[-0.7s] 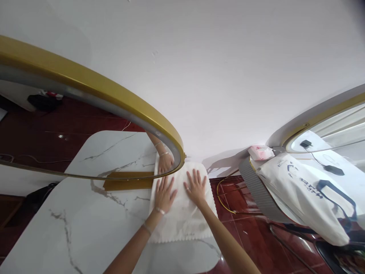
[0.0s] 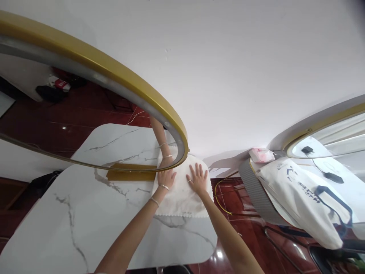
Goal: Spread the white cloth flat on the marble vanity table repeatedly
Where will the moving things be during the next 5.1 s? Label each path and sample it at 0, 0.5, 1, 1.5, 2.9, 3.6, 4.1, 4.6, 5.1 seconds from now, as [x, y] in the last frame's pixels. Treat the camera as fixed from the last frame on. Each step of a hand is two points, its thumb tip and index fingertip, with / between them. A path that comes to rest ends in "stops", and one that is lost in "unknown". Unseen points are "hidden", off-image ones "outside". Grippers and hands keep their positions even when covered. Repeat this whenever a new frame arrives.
white cloth: [182, 192] [181, 206] [183, 213] [171, 217] [86, 215] [90, 199] [73, 223] [87, 196] [68, 211]
left hand: [175, 171]/[173, 166] [175, 235]/[176, 217] [175, 202]/[174, 189] [165, 217]/[163, 203] [85, 202]/[88, 189] [93, 171]/[97, 164] [71, 208]/[67, 194] [84, 180]/[85, 171] [41, 221]/[45, 206]
right hand: [189, 175]/[190, 165] [189, 234]/[194, 217] [188, 202]/[195, 188] [178, 219]/[188, 203] [98, 210]/[100, 195] [99, 171]/[109, 164] [86, 204]/[91, 189] [96, 173]/[105, 164] [45, 228]/[53, 206]

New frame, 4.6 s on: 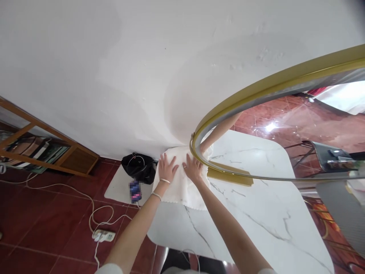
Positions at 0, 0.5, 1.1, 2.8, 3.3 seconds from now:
white cloth: [180, 181] [175, 192] [190, 214] outside outside
left hand: [177, 166]/[176, 158] [156, 195]/[156, 184] [173, 219]/[178, 210] unknown
right hand: [185, 162]/[189, 155] [162, 203]/[164, 185] [179, 235]/[181, 213] outside outside

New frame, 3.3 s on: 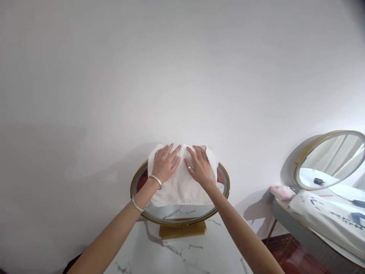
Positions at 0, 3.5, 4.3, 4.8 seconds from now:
white cloth: [182, 177] [180, 223] [183, 189] [186, 219]
left hand: [178, 158]/[181, 147] [179, 234]/[182, 229] [181, 203]/[183, 201] [187, 228]/[189, 230]
right hand: [187, 160]/[188, 149] [185, 219]/[182, 224] [192, 191]/[193, 193] [197, 214]/[198, 217]

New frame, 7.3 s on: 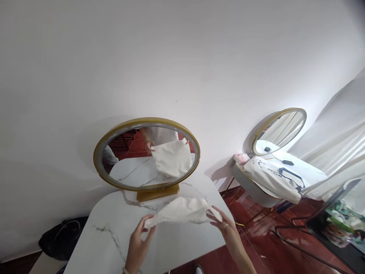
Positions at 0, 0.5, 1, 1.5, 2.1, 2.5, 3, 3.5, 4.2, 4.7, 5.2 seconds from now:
white cloth: [182, 211] [208, 242] [207, 218] [203, 215] [198, 204] [202, 214] [200, 202] [203, 214] [203, 214] [202, 220] [198, 220]
left hand: [155, 224]/[153, 218] [160, 232]/[156, 226] [179, 196]/[178, 198] [187, 199]/[185, 191] [188, 182]/[184, 183] [191, 193]/[185, 186] [190, 183]/[188, 179] [197, 227]/[195, 211] [207, 237]/[202, 215] [192, 220]/[191, 208] [185, 206]/[182, 194]
right hand: [217, 219]/[212, 209] [258, 227]/[262, 241] [220, 188]/[221, 193] [203, 192]/[203, 184] [191, 182]/[191, 176] [199, 195]/[197, 185] [197, 179]/[197, 174] [208, 221]/[208, 205] [206, 220]/[205, 205] [207, 218]/[207, 204] [199, 203]/[199, 191]

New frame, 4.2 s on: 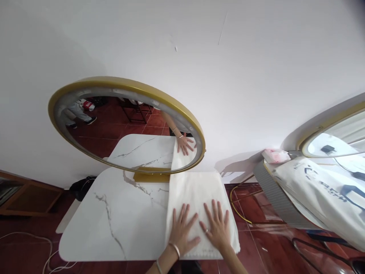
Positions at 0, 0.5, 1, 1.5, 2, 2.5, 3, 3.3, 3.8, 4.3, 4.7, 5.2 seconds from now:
white cloth: [200, 212] [197, 218] [192, 216] [157, 215] [151, 215] [142, 219] [127, 223] [124, 222] [120, 200] [110, 216] [121, 196] [102, 223]
left hand: [198, 237]/[198, 214] [185, 214]/[187, 201] [182, 196]/[180, 184] [150, 196]/[146, 184] [152, 212]/[154, 199] [148, 227]/[147, 208] [129, 213]/[129, 201] [127, 194]/[127, 184] [125, 175]/[126, 167] [111, 213]/[109, 197] [119, 194]/[118, 181] [97, 230]/[94, 214]
right hand: [202, 219]/[205, 203] [203, 218]/[207, 203] [198, 197]/[202, 185] [162, 195]/[162, 183] [161, 196]/[161, 184] [152, 198]/[153, 186] [135, 202]/[137, 189] [130, 202]/[130, 189] [128, 178]/[133, 169] [125, 193]/[125, 181] [129, 176]/[132, 167] [101, 227]/[103, 210]

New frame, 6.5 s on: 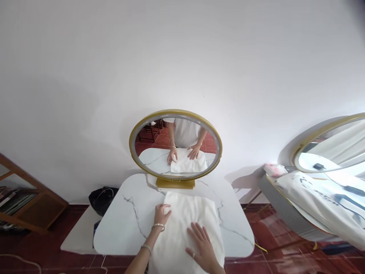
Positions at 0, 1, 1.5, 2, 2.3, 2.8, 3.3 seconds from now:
white cloth: [187, 230] [200, 216] [182, 201] [200, 141] [194, 136] [197, 145] [171, 132]
left hand: [169, 212]/[170, 207] [205, 200]/[222, 207] [183, 171]/[192, 171] [186, 112]/[186, 108] [193, 112]/[196, 111] [218, 129]/[216, 129] [164, 112]/[164, 104]
right hand: [187, 249]/[186, 229] [213, 202]/[232, 188] [215, 189]/[212, 192] [231, 122]/[232, 116] [209, 134]/[212, 124] [220, 145]/[221, 139] [179, 121]/[179, 110]

